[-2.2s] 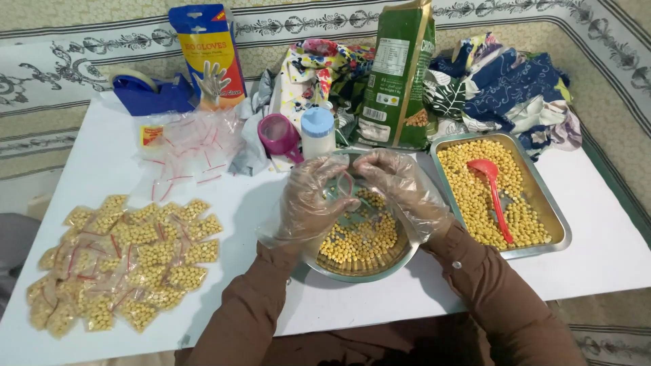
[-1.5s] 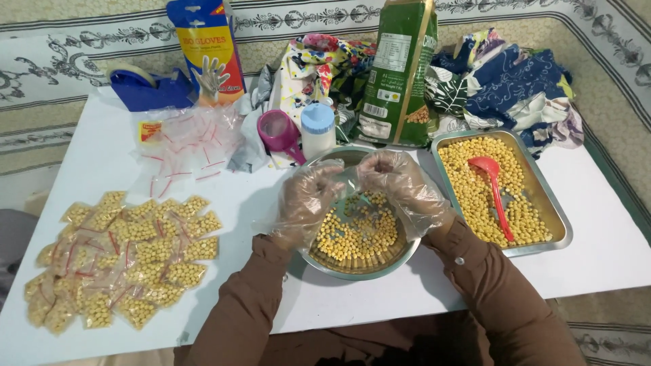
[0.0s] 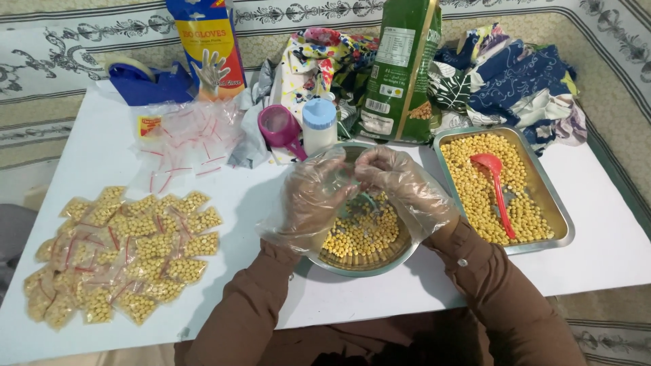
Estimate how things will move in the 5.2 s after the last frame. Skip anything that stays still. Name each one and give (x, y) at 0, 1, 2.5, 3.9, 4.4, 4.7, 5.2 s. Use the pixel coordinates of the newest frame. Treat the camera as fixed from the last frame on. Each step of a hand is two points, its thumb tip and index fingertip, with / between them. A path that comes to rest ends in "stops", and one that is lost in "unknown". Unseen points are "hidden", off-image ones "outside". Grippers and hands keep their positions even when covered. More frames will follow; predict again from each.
small clear zip bag with red seal: (349, 185) (333, 185) (339, 183) (327, 186) (327, 183) (331, 178) (340, 186)
left hand: (356, 188)/(350, 154) (351, 176)/(330, 145) (353, 186)/(350, 160) (334, 165)/(317, 144) (338, 167)/(322, 145) (347, 181)/(335, 149) (357, 196)/(353, 164)
right hand: (350, 173)/(353, 166) (377, 230)/(356, 234) (345, 177)/(336, 169) (347, 253)/(318, 222) (350, 228)/(353, 228) (380, 196)/(368, 197) (351, 183)/(338, 178)

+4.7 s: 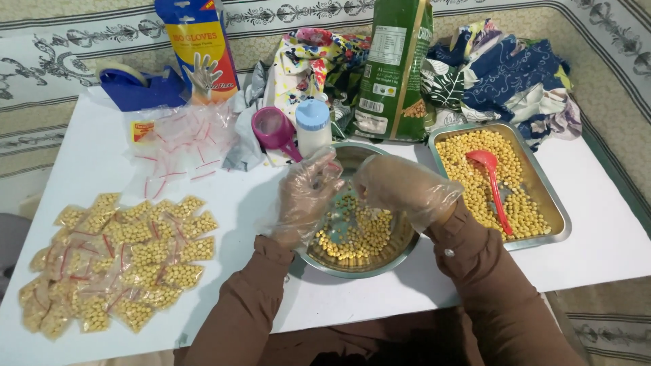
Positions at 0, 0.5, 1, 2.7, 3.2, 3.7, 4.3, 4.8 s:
small clear zip bag with red seal: (331, 181) (340, 189) (339, 188) (326, 185) (334, 183) (341, 190) stops
left hand: (347, 183)/(334, 152) (357, 198)/(352, 167) (364, 182)/(350, 167) (332, 170)/(317, 143) (351, 187)/(339, 151) (358, 196)/(355, 164) (365, 190)/(352, 168) (365, 195)/(353, 168)
right hand: (380, 198)/(368, 199) (351, 186)/(338, 181) (343, 183)/(326, 174) (368, 205)/(366, 206) (377, 192)/(366, 190) (345, 185)/(335, 178) (348, 177)/(334, 180) (349, 177)/(331, 171)

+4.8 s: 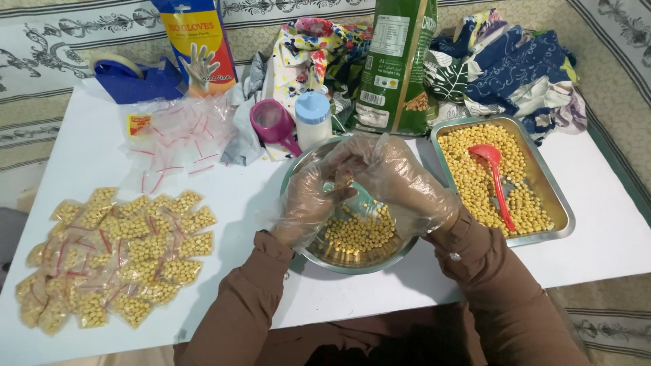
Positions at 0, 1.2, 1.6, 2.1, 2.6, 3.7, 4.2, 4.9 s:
small clear zip bag with red seal: (343, 183) (340, 177) (343, 175) (332, 172) (326, 171) (326, 173) (333, 184) (339, 182)
left hand: (364, 190)/(352, 163) (353, 184)/(346, 178) (369, 178)/(345, 145) (351, 174)/(341, 153) (328, 159)/(329, 159) (347, 175)/(335, 152) (354, 179)/(350, 166) (357, 184)/(346, 166)
right hand: (347, 172)/(329, 166) (353, 167)/(345, 164) (342, 167)/(338, 168) (340, 163)/(333, 162) (348, 166)/(345, 155) (358, 205)/(362, 202) (353, 173)/(345, 172) (341, 176)/(332, 167)

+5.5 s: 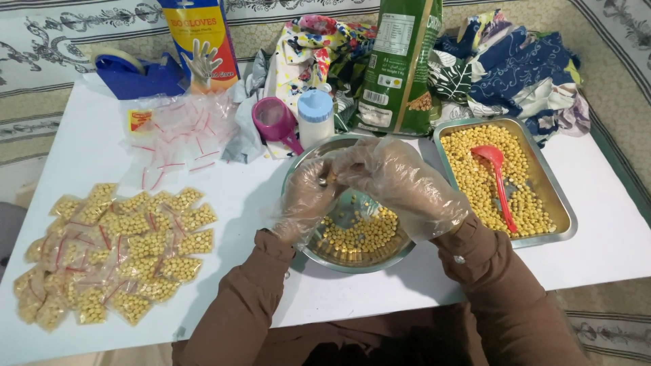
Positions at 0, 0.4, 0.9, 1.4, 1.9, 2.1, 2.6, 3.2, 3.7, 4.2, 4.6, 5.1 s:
small clear zip bag with red seal: (335, 179) (340, 173) (340, 174) (347, 176) (348, 177) (345, 176) (341, 175) (312, 203) (203, 277) (165, 265) hidden hidden
left hand: (353, 175)/(344, 163) (359, 179)/(343, 169) (361, 175)/(343, 169) (343, 168)/(341, 165) (341, 166)/(340, 163) (341, 163)/(338, 161) (330, 162)/(326, 162) (304, 196)/(304, 191) (191, 268)/(171, 276) (150, 277)/(150, 280) (134, 249)/(106, 240) (156, 258)/(125, 235)
right hand: (346, 181)/(338, 172) (350, 171)/(338, 163) (352, 169)/(337, 163) (353, 164)/(344, 168) (358, 158)/(342, 152) (354, 152)/(344, 154) (351, 140)/(345, 157) (317, 186)/(317, 181) (196, 250)/(195, 258) (158, 244)/(162, 234) (128, 245)/(123, 228) (130, 234)/(121, 216)

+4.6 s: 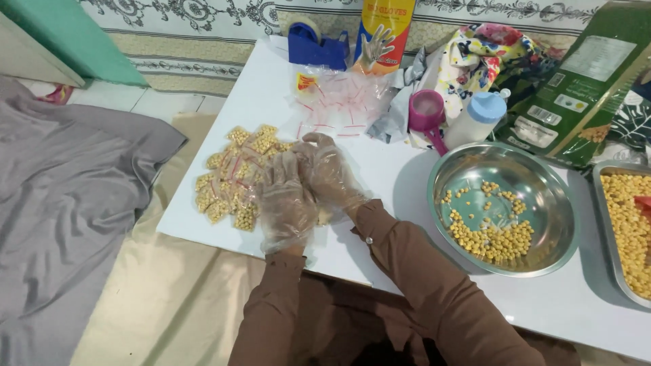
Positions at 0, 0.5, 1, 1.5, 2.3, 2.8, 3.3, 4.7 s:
small clear zip bag with red seal: hidden hidden hidden hidden (362, 119) (360, 112) (426, 135) (510, 160)
left hand: (309, 167)/(292, 152) (308, 183)/(291, 156) (337, 135)/(330, 116) (351, 126)/(345, 125) (349, 111)/(346, 106) (355, 96)/(347, 105) (425, 130)/(417, 133) (503, 180)/(515, 137)
right hand: (298, 163)/(299, 149) (305, 155)/(301, 138) (356, 130)/(354, 113) (352, 126)/(356, 123) (359, 120)/(360, 110) (361, 119)/(368, 108) (420, 153)/(437, 118) (517, 171)/(520, 143)

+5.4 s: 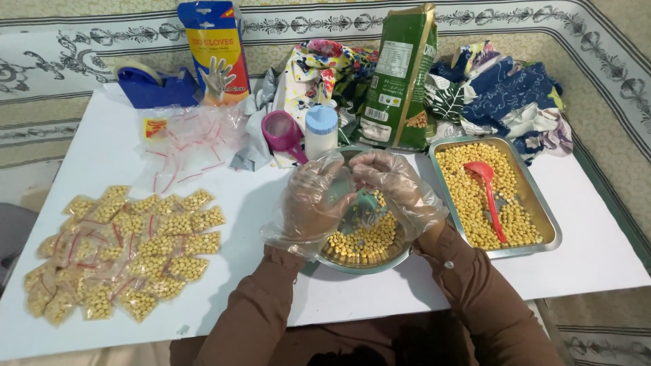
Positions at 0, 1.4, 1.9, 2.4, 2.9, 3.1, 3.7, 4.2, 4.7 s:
left hand: (355, 195)/(342, 161) (362, 192)/(343, 157) (348, 182)/(328, 168) (342, 184)/(342, 180) (337, 177)/(337, 177) (342, 181)/(339, 184) (351, 194)/(343, 201) (372, 203)/(358, 166) (361, 201)/(353, 180)
right hand: (353, 172)/(350, 164) (354, 186)/(349, 168) (348, 180)/(347, 168) (339, 190)/(340, 175) (348, 184)/(348, 169) (341, 194)/(339, 176) (345, 194)/(342, 184) (355, 192)/(352, 150) (350, 200)/(348, 148)

